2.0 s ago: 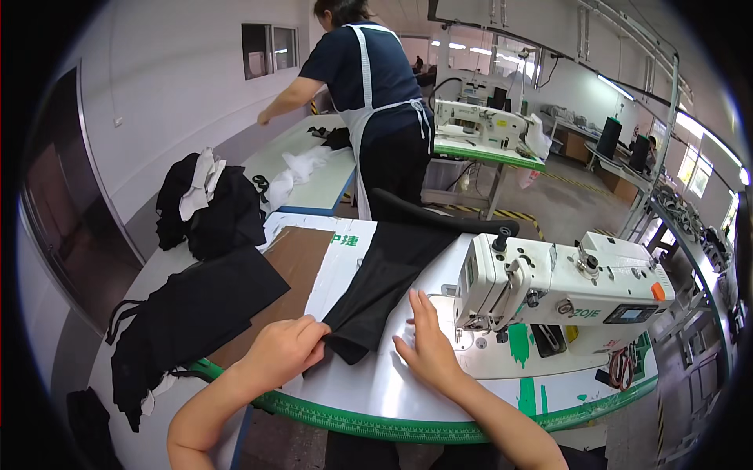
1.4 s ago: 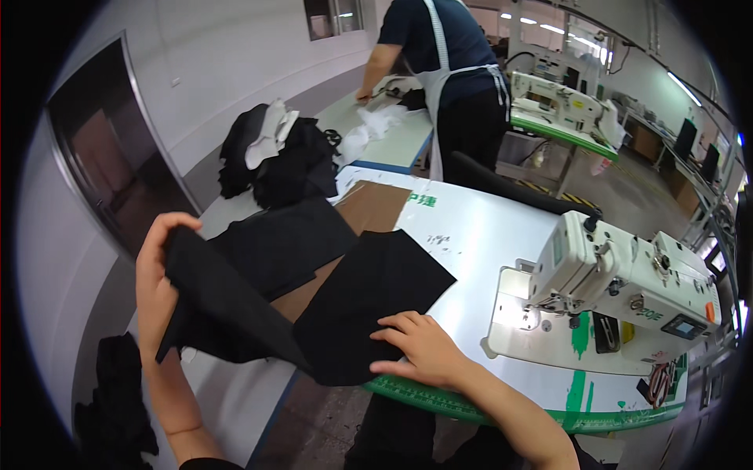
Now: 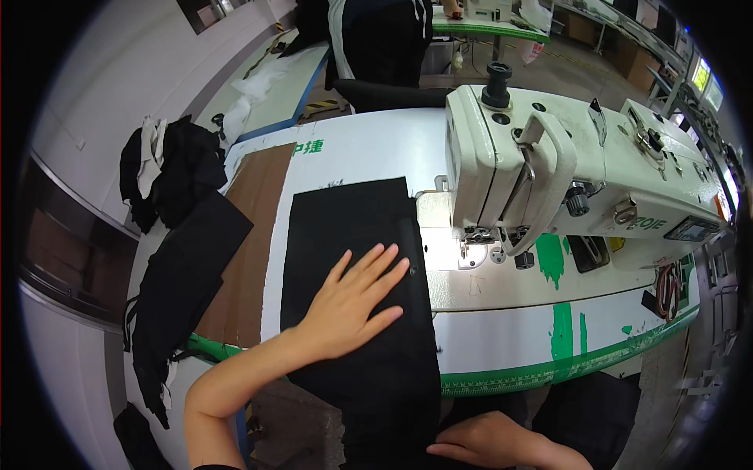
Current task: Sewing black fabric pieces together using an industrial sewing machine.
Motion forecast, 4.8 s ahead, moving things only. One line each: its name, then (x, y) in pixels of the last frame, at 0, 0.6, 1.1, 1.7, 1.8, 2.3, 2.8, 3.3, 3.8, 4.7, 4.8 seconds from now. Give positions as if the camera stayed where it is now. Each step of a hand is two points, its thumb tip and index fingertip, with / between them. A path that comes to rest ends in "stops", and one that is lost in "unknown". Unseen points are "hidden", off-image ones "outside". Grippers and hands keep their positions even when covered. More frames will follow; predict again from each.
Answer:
black fabric panel: (365, 335) (379, 346) (392, 357) (400, 349) stops
left hand: (398, 313)/(406, 262) (420, 293)/(437, 253) (434, 314)/(444, 272) (430, 290)/(448, 274) (430, 294)/(450, 273) (439, 244)/(437, 225) (448, 234)/(447, 211) (450, 234)/(447, 212) (447, 235)/(444, 212) (439, 294)/(457, 274) (439, 291)/(457, 271)
right hand: (431, 446)/(450, 446) (449, 384)/(443, 360) (464, 327)/(453, 304) (472, 311)/(465, 287) (475, 310)/(465, 285) (474, 303)/(472, 286) (473, 305)/(466, 278) (477, 301)/(473, 283) (480, 298)/(475, 284) stops

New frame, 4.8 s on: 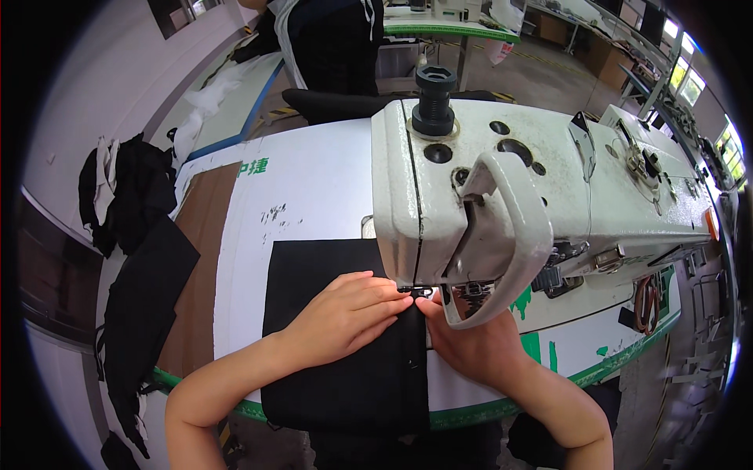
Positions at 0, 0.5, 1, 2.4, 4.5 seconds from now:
black fabric panel: (351, 382) (349, 376) (344, 360) (312, 386) hidden
left hand: (392, 323)/(411, 302) (390, 319)/(407, 299) (386, 291)/(378, 285) (214, 251)/(231, 247) (266, 296)/(262, 289)
right hand: (435, 324)/(431, 310) (436, 330)/(426, 313) (435, 330)/(427, 312) (429, 428)/(440, 421) (576, 409)/(577, 391)

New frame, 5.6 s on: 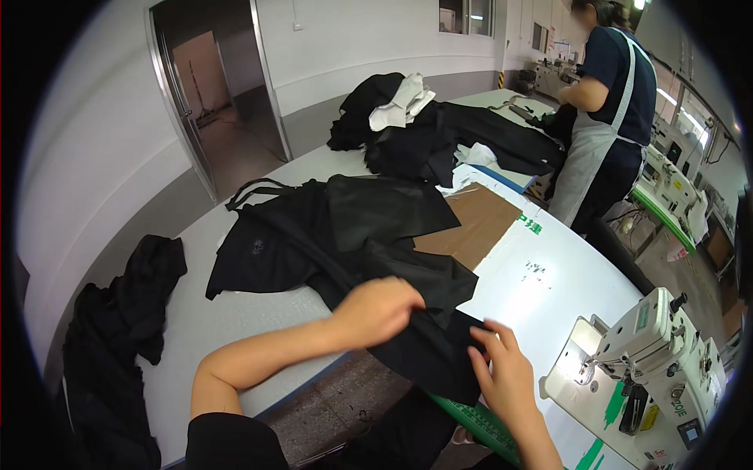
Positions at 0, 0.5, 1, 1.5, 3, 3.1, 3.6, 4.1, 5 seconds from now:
black fabric panel with pocket lining: (353, 282) (353, 261) (349, 363) (516, 271) (488, 312) (500, 317) (490, 317) (493, 317) (494, 325)
left hand: (402, 313)/(413, 304) (297, 221)/(302, 212) (242, 258)/(246, 246) (430, 128)/(451, 109) (433, 363)/(422, 352) (441, 344)/(431, 331) (534, 317)/(528, 314) (541, 308)/(534, 303) (543, 316)/(536, 304)
right hand: (474, 354)/(479, 333) (473, 296)/(484, 287) (500, 413)/(502, 405) (511, 448)/(511, 440) (506, 435)/(519, 441) (497, 444)/(512, 450) (501, 434)/(516, 436) (523, 428)/(528, 422) (529, 435)/(533, 430)

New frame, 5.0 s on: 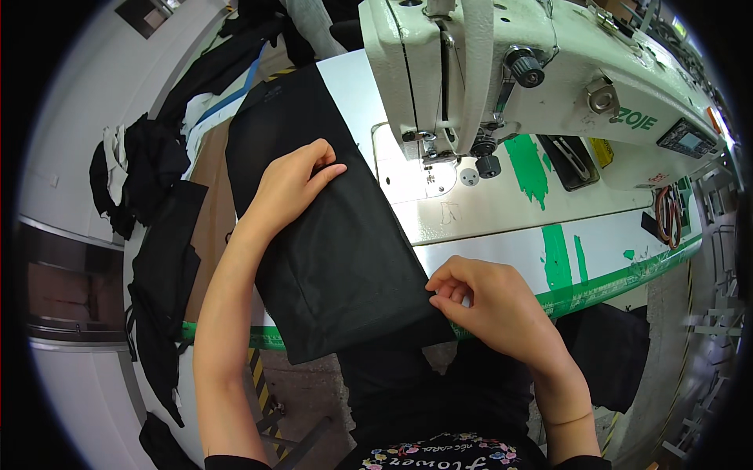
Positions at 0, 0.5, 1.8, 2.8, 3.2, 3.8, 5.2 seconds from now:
black fabric panel with pocket lining: (327, 215) (323, 206) (317, 200) (333, 215) (347, 209) (349, 197) (346, 185)
left hand: (341, 168)/(325, 166) (340, 164)/(332, 163) (351, 160)/(345, 159) (398, 254)/(401, 207) (419, 259)/(420, 213) (418, 239)/(418, 200) (423, 245)/(439, 213)
right hand: (439, 301)/(441, 290) (440, 304)/(444, 300) (443, 311)/(439, 300) (450, 291)/(443, 279) (454, 232)/(446, 216) (461, 236)/(466, 215) (465, 228)/(475, 217)

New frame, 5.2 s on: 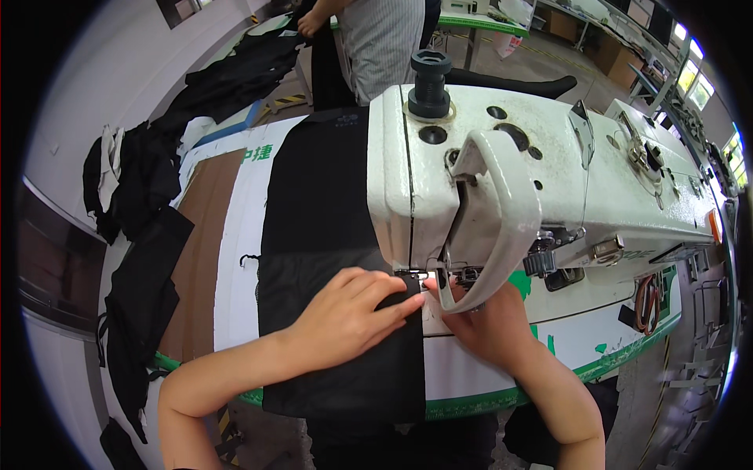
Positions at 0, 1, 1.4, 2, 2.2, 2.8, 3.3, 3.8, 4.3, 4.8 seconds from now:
black fabric panel with pocket lining: (332, 258) (328, 237) (328, 219) (326, 202) (325, 201) (324, 203) (324, 203) (325, 200) (325, 199) (325, 175)
left hand: (400, 329)/(421, 302) (401, 371)/(426, 337) (397, 345)/(419, 312) (398, 344)/(420, 312) (399, 370)/(418, 345) (400, 361)/(404, 355) (391, 367)/(407, 354) (402, 383)/(420, 356) (400, 388)/(422, 362) (396, 353)/(417, 327)
right hand: (444, 315)/(455, 305) (439, 320)/(429, 300) (438, 320)/(429, 299) (445, 308)/(456, 305) (449, 310)/(439, 300) (448, 347)/(435, 345) (443, 392)/(420, 388) (451, 344)/(434, 339) (441, 324)/(420, 307) (437, 325)/(445, 310)

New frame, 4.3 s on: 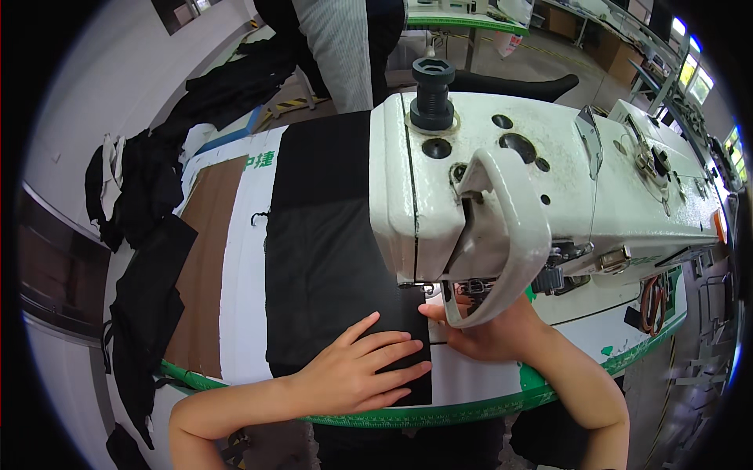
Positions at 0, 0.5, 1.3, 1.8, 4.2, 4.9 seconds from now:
black fabric panel with pocket lining: (329, 206) (329, 181) (334, 162) (333, 141) (297, 361) (295, 355)
left hand: (406, 393)/(428, 367) (402, 358)/(424, 332) (399, 327)/(412, 304) (401, 291)/(394, 266) (291, 370)/(273, 323) (278, 240)/(283, 232)
right hand: (447, 329)/(426, 312) (443, 330)/(451, 314) (447, 320)/(431, 304) (457, 309)/(451, 302) (359, 412)/(348, 391) (357, 411)/(351, 392)

